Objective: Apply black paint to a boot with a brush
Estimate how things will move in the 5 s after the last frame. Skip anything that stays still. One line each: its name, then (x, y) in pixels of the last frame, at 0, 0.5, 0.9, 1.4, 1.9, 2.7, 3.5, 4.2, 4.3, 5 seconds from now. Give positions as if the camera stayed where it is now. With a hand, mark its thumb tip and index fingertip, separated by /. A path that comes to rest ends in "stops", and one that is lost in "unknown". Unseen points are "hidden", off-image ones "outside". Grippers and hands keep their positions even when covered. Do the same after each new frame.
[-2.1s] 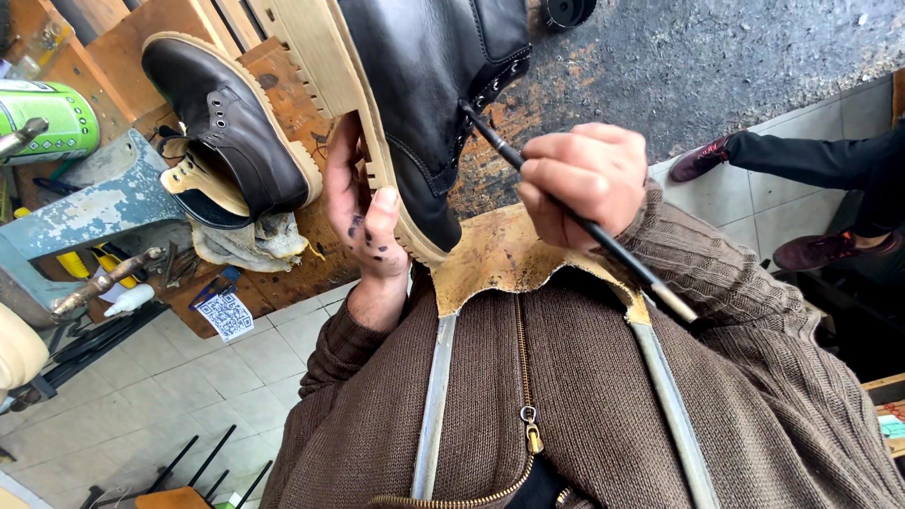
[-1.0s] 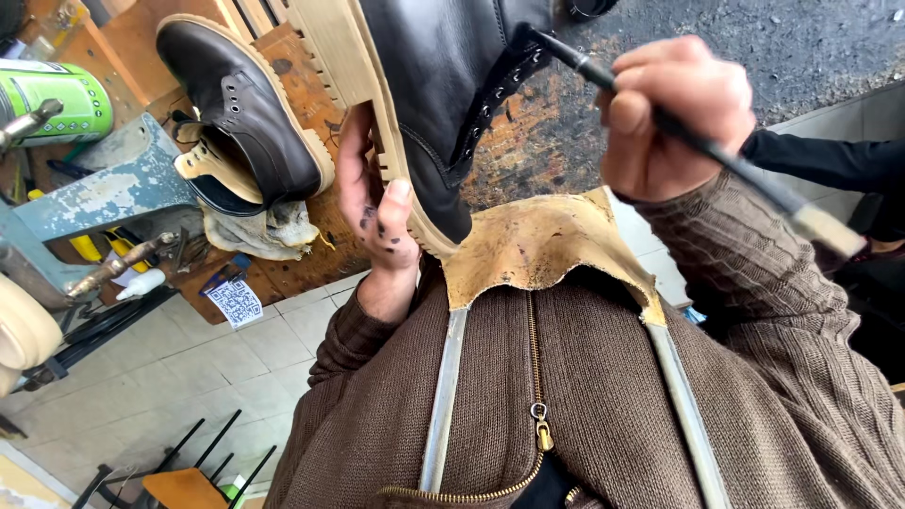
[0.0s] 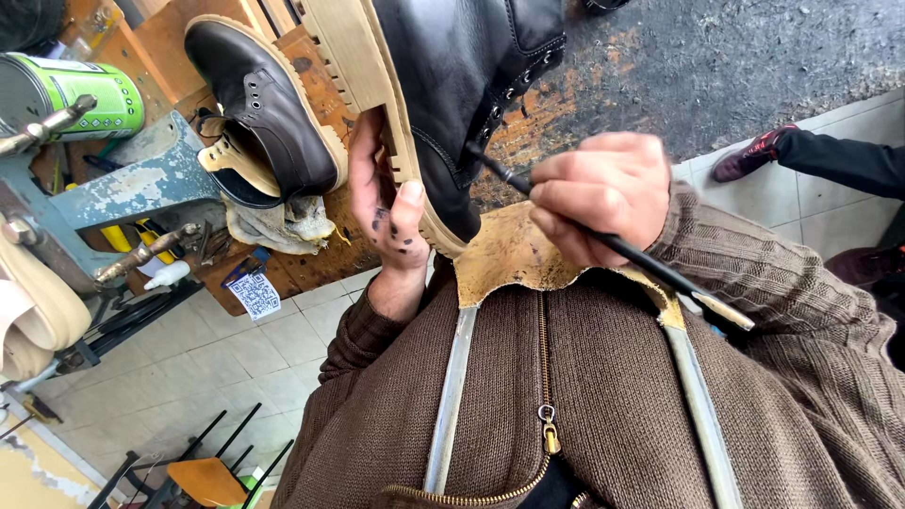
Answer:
black ankle boot with tan sole: (436, 88) (447, 99) (442, 105) (462, 107) (459, 104) (456, 96) (446, 98) (441, 108) (438, 106) (467, 107)
long black paintbrush: (611, 240) (676, 194) (625, 258) (693, 215) (745, 162) (769, 108) (726, 166) (736, 141) (786, 98) (776, 119)
left hand: (419, 187)/(374, 114) (420, 197)/(376, 123) (422, 203)/(370, 132) (444, 206)/(386, 139) (461, 223)/(393, 160) (468, 221)/(400, 158) (460, 206)/(388, 148) (436, 209)/(387, 143) (438, 209)/(386, 145) (462, 235)/(402, 174)
right hand: (538, 215)/(525, 194) (611, 150)/(602, 141) (549, 236)/(546, 222) (593, 189)/(587, 194) (641, 119)/(614, 135) (680, 66)/(637, 86) (628, 147)/(616, 157) (651, 115)/(623, 131) (709, 65)/(654, 86) (655, 91)/(620, 108)

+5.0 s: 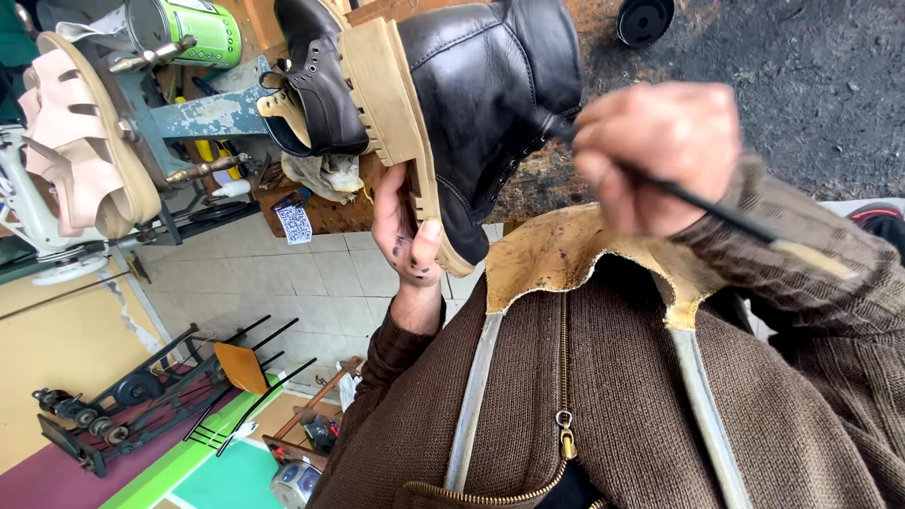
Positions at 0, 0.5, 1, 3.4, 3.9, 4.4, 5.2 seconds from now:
black ankle boot with tan sole: (467, 116) (467, 112) (470, 112) (450, 105) (449, 106) (450, 106) (468, 105)
long black paintbrush: (696, 201) (634, 227) (678, 207) hidden hidden hidden (782, 71)
left hand: (434, 225)/(400, 160) (428, 217)/(401, 150) (434, 214)/(408, 150) (415, 197)/(392, 135) (414, 196)/(391, 137) (414, 197)/(392, 138) (422, 198)/(398, 137)
right hand: (588, 148)/(573, 153) (547, 192)/(549, 194) (584, 155)/(569, 167) unknown

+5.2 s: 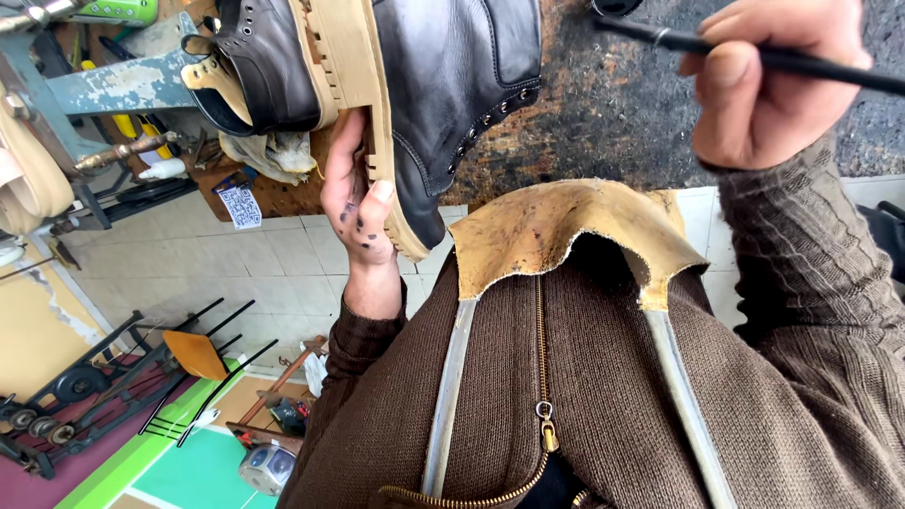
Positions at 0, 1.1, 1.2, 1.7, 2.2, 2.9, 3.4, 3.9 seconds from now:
black ankle boot with tan sole: (431, 82) (437, 78) (441, 83) (435, 81) (439, 85) (443, 70) (450, 80) (455, 91)
long black paintbrush: (764, 57) (631, 160) (632, 83) (628, 108) (644, 91) (619, 201) (651, 212) (656, 129)
left hand: (385, 187)/(354, 118) (396, 189)/(362, 120) (395, 190)/(363, 119) (391, 188)/(361, 114) (390, 191)/(364, 115) (394, 185)/(365, 111) (398, 189)/(372, 113) (403, 202)/(376, 126)
right hand: (729, 41)/(713, 40) (530, 122)/(539, 115) (537, 63)/(543, 56) (542, 91)/(540, 80) (553, 76)/(540, 69) (537, 173)/(531, 170) (553, 159)/(539, 167) (566, 108)/(555, 104)

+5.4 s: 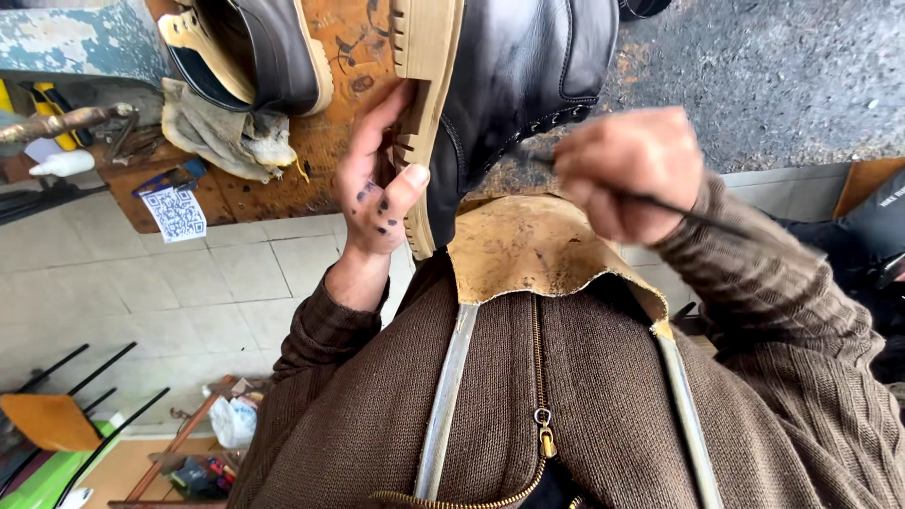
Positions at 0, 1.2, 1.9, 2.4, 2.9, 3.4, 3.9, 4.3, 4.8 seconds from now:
black ankle boot with tan sole: (488, 78) (456, 58) (456, 45) (454, 42) (447, 35) (445, 25) (463, 23) (470, 23) (476, 24)
long black paintbrush: (651, 202) (630, 166) (622, 145) (682, 127) (610, 149) (652, 173) (628, 182) (627, 171) (626, 140)
left hand: (419, 170)/(406, 92) (388, 151)/(374, 64) (384, 131)/(375, 48) (381, 129)/(375, 45) (378, 117)/(371, 28) (372, 111)/(366, 24) (389, 109)/(377, 21) (400, 109)/(382, 22) (406, 120)/(390, 34)
right hand: (579, 163)/(560, 181) (566, 121)/(564, 132) (551, 99)/(546, 118) (600, 64)/(595, 77) (565, 136)/(564, 137) (590, 137)/(577, 137) (579, 140)/(561, 138) (550, 139)/(535, 139) (540, 109)/(537, 109)

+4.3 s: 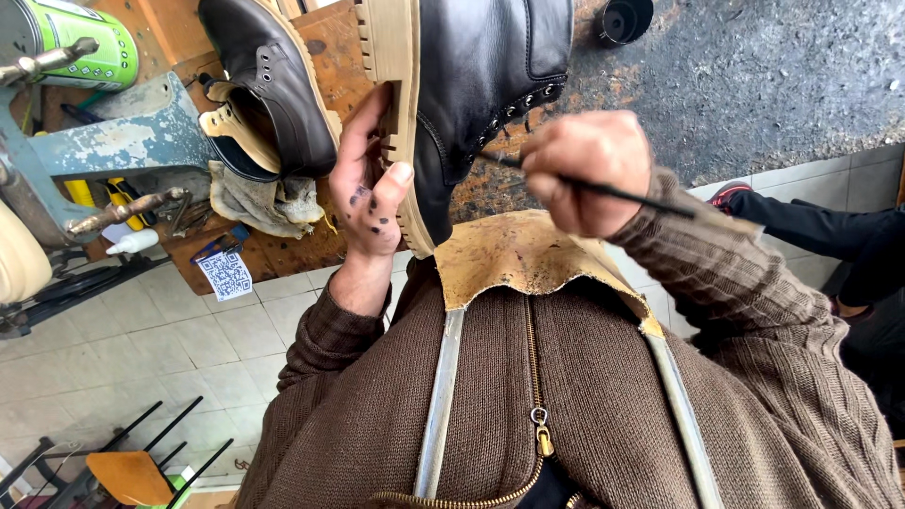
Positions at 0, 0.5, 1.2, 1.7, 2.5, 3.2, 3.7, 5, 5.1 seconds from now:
black ankle boot with tan sole: (455, 82) (461, 82) (479, 95) (483, 96) (477, 100) (460, 113) (437, 123) (428, 261) (421, 258)
long black paintbrush: (619, 194) (613, 165) (624, 217) (692, 94) (767, 35) (677, 133) (749, 213) (861, 236) (855, 237)
left hand: (402, 165)/(380, 93) (408, 173)/(388, 101) (420, 182)/(405, 111) (422, 182)/(408, 110) (415, 187)/(402, 113) (401, 187)/(393, 117) (384, 179)/(392, 125) (420, 316)/(455, 243) (418, 303)/(457, 236)
right hand: (538, 174)/(529, 174) (525, 148)/(527, 146) (530, 180)/(528, 180) (591, 71)/(578, 63) (663, 15)/(637, 34) (593, 116)/(586, 123) (682, 193)/(657, 187) (818, 235)/(783, 232) (818, 234)/(780, 231)

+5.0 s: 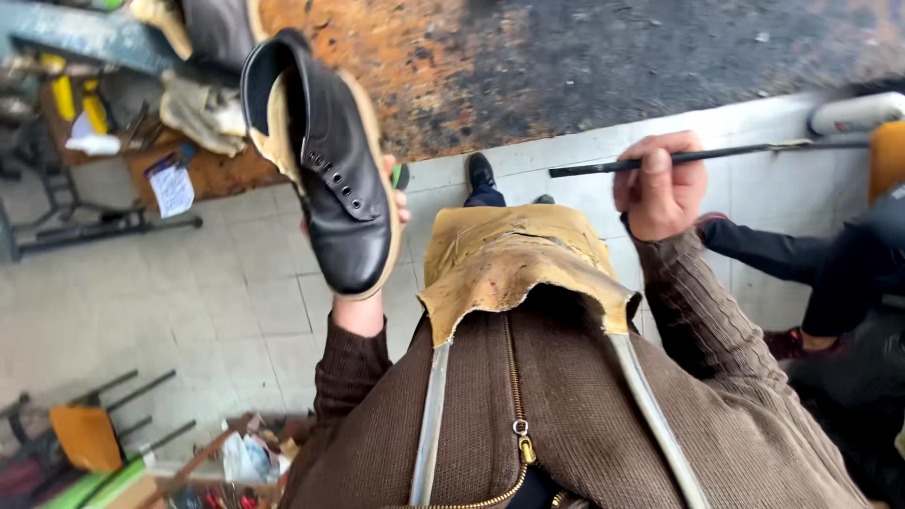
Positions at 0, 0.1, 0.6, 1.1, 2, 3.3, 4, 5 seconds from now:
black ankle boot with tan sole: (322, 163) (319, 162) (311, 102) (298, 56) (298, 63) (296, 57) (312, 63) (331, 2)
long black paintbrush: (700, 156) (691, 152) (614, 88) (551, 51) (426, 17) (399, 92) (410, 58) (551, 66)
left hand: (307, 212)/(355, 156) (310, 204)/(360, 152) (328, 133)/(384, 133) (325, 99)/(365, 111) (334, 113)/(360, 134) (325, 103)/(359, 124) (337, 100)/(376, 127) (297, 58)/(287, 12)
right hand: (661, 153)/(639, 156) (656, 147)/(633, 153) (596, 77)/(588, 88) (530, 34)/(528, 50) outside/(365, 1) (354, 58)/(355, 71) (358, 19)/(358, 29) (521, 53)/(531, 60)

